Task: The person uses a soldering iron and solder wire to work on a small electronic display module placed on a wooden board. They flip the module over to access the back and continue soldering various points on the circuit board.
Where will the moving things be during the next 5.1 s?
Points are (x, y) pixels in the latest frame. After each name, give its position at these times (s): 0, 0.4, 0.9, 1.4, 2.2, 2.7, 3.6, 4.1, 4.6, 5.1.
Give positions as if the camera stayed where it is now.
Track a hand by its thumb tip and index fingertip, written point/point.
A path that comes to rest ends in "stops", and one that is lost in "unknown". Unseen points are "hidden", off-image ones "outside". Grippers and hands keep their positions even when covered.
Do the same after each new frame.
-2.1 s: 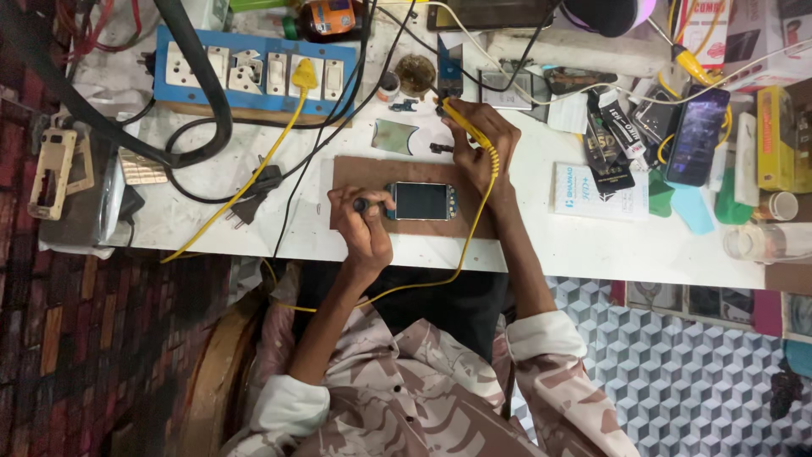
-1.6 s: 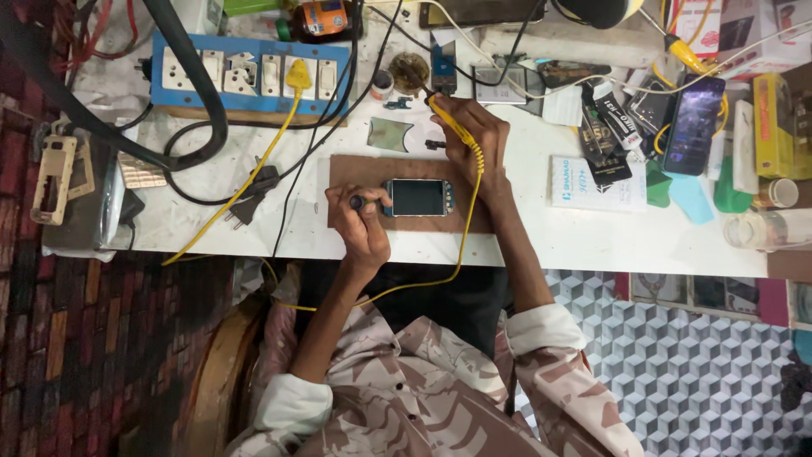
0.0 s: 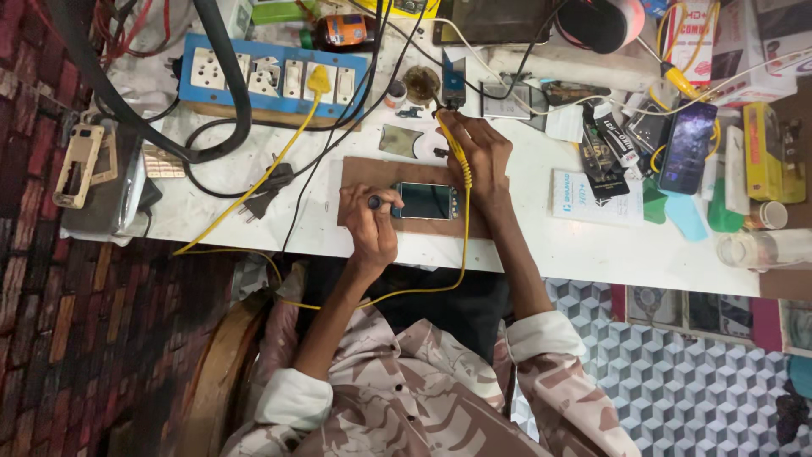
yellow soldering iron: (447, 128) (445, 131) (446, 126) (549, 186) (542, 220) (540, 221) (528, 204) (526, 207) (535, 224) (560, 235)
right hand: (453, 143)/(443, 110) (455, 145)/(442, 111) (452, 143)/(446, 117) (570, 187)/(550, 189) (564, 213)/(548, 220) (560, 215)/(546, 221) (545, 188)/(546, 185) (537, 198)/(553, 184) (548, 214)/(540, 222) (586, 240)/(561, 238)

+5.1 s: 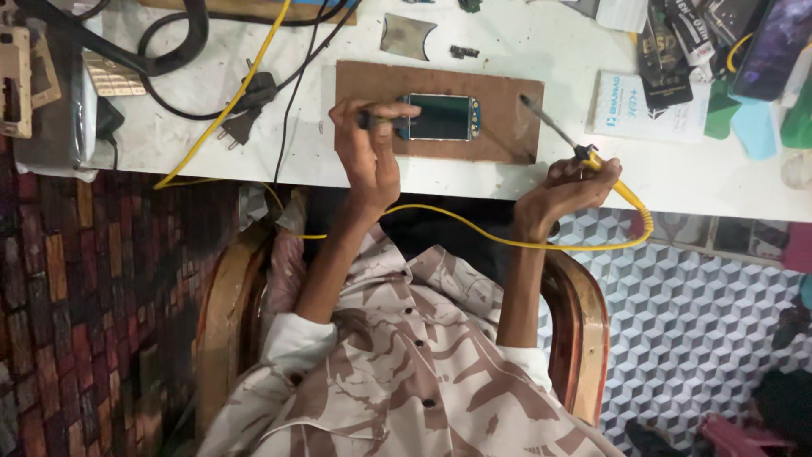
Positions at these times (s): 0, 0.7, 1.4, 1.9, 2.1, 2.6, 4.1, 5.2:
yellow soldering iron: (591, 160) (561, 172) (564, 170) (564, 170) (564, 170) (564, 172) (574, 175) (574, 174)
black and green screwdriver: (378, 121) (365, 101) (364, 104) (364, 104) (364, 103) (365, 103) (369, 112) (368, 112)
left hand: (387, 122)/(396, 113) (362, 100)/(372, 91) (364, 102)/(376, 96) (366, 101)/(378, 97) (365, 103)/(377, 99) (367, 104)/(378, 99) (373, 111)/(380, 109) (368, 108)/(381, 106)
right hand: (624, 165)/(592, 163) (591, 172)/(587, 165) (594, 168)/(574, 169) (594, 166)/(564, 185) (594, 167)/(566, 186) (590, 165)/(561, 184) (607, 168)/(579, 183) (603, 167)/(577, 186)

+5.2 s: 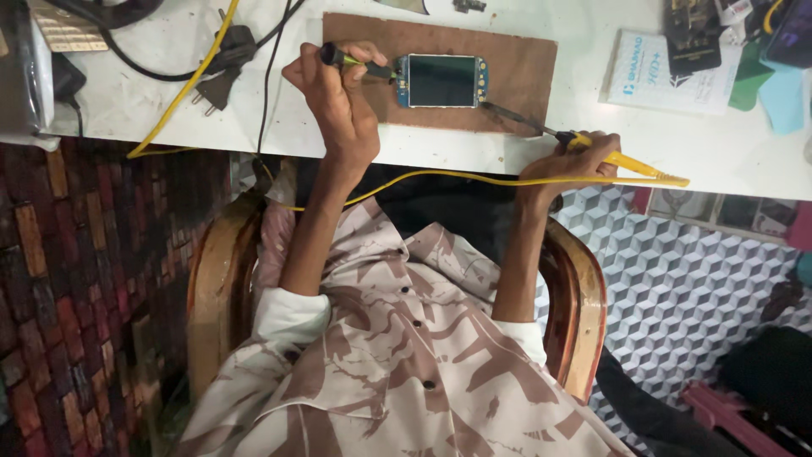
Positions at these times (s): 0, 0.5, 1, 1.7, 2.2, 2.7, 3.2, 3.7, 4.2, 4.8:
yellow soldering iron: (581, 141) (576, 141) (567, 144) (565, 145) (566, 148) outside outside outside outside outside
black and green screwdriver: (355, 62) (354, 55) (354, 54) (355, 53) (350, 46) (352, 43) (353, 39) (352, 37) (350, 39) (356, 41)
left hand: (356, 58)/(371, 56) (355, 56)/(368, 51) (352, 54)/(367, 49) (357, 55)/(367, 50) (349, 47)/(358, 43) (350, 43)/(363, 36) (352, 38)/(361, 30) stops
right hand: (613, 133)/(583, 154) (611, 134)/(584, 156) (601, 137)/(581, 152) (587, 136)/(575, 167) (602, 137)/(578, 163) outside outside outside outside outside

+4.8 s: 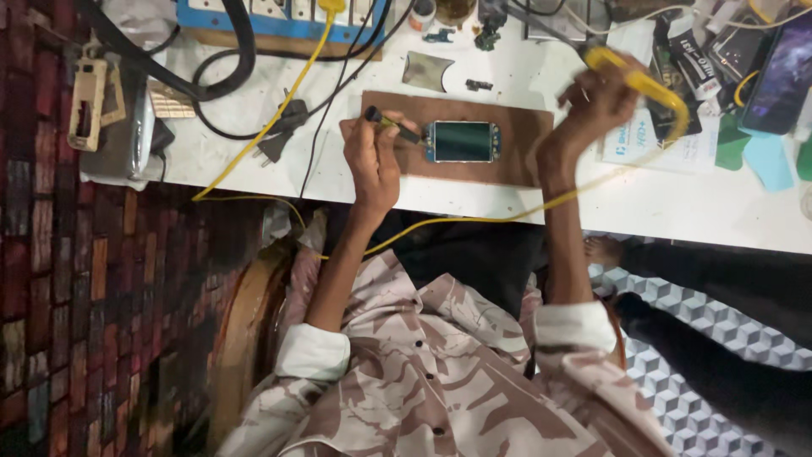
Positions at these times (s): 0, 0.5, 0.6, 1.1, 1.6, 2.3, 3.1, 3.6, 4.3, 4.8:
yellow soldering iron: (599, 60) (611, 161) (606, 163) (600, 177) (601, 178) (602, 177) (600, 176) (598, 174) (595, 178) (590, 182)
left hand: (390, 121)/(400, 116) (391, 128)/(400, 121) (396, 128)/(405, 121) (397, 124)/(405, 115) (400, 128)/(406, 120) (406, 131)/(411, 124) (393, 131)/(390, 113) stops
right hand: (625, 63)/(615, 52) (646, 156)/(621, 162) (639, 160)/(616, 162) (633, 177)/(614, 177) (635, 178)/(610, 180) (636, 178)/(616, 178) (633, 175)/(614, 175) (630, 173)/(615, 169) (628, 177)/(609, 186) (623, 186)/(602, 185)

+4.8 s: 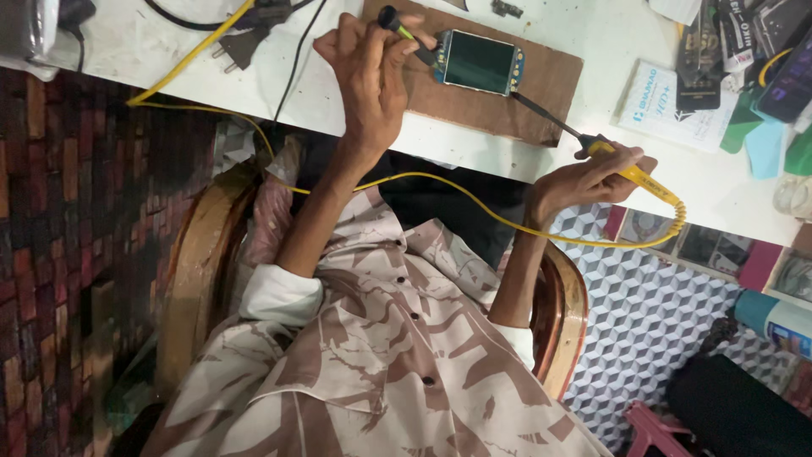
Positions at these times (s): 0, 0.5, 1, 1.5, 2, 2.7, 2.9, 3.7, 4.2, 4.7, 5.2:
yellow soldering iron: (600, 150) (591, 161) (592, 156) (592, 148) (660, 120) (656, 123) (656, 122) (645, 117) (644, 66) outside outside
blue circuit board with display: (478, 62) (478, 62) (478, 62) (478, 62) (486, 55) (492, 68) (490, 69) (477, 76) (499, 65) (485, 66) (485, 66)
black and green screwdriver: (407, 34) (410, 35) (411, 36) (407, 51) (460, 48) (465, 53) (481, 30) (453, 70) (439, 19) (424, 13) (418, 20)
left hand: (412, 39)/(423, 30) (416, 38)/(424, 20) (417, 38)/(425, 27) (411, 48)/(426, 45) (466, 82)/(469, 10) (454, 65)/(451, 49) (477, 44)/(473, 33) (456, 106)/(454, 40) (433, 30)/(462, 41) outside/(432, 11) (415, 18)/(428, 17)
right hand: (637, 160)/(610, 155) (629, 165)/(595, 164) (626, 157)/(593, 162) (637, 155)/(614, 157) (687, 140)/(663, 128) (683, 138)/(658, 129) (685, 135)/(658, 127) (675, 129)/(655, 119) (661, 83)/(663, 61) outside outside

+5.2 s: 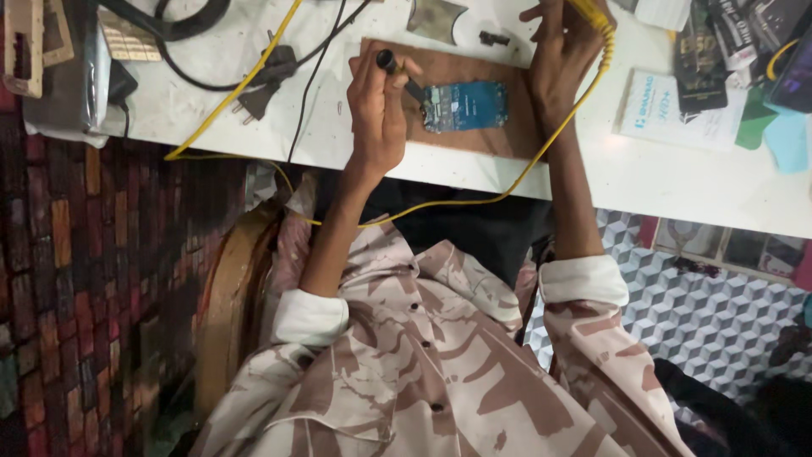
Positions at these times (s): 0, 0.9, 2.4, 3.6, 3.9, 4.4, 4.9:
yellow soldering iron: (580, 5) (576, 11) (623, 95) (628, 129) (627, 128) (624, 124) (617, 130)
blue circuit board with display: (464, 105) (464, 105) (470, 103) (485, 110) (483, 114) stops
black and green screwdriver: (401, 74) (389, 86) (410, 90) (448, 87) (424, 88) (412, 90) (398, 103)
left hand: (397, 74)/(410, 70) (379, 88)/(400, 75) (406, 81)/(410, 78) (441, 92)/(456, 83) (412, 89)/(433, 80) (404, 93)/(418, 86) (398, 101)/(404, 99)
right hand: outside/(540, 5) (540, 19)/(540, 2) (657, 111)/(624, 85) (661, 148)/(622, 128) (658, 149)/(622, 131) (657, 145)/(617, 132) (653, 139)/(615, 135)

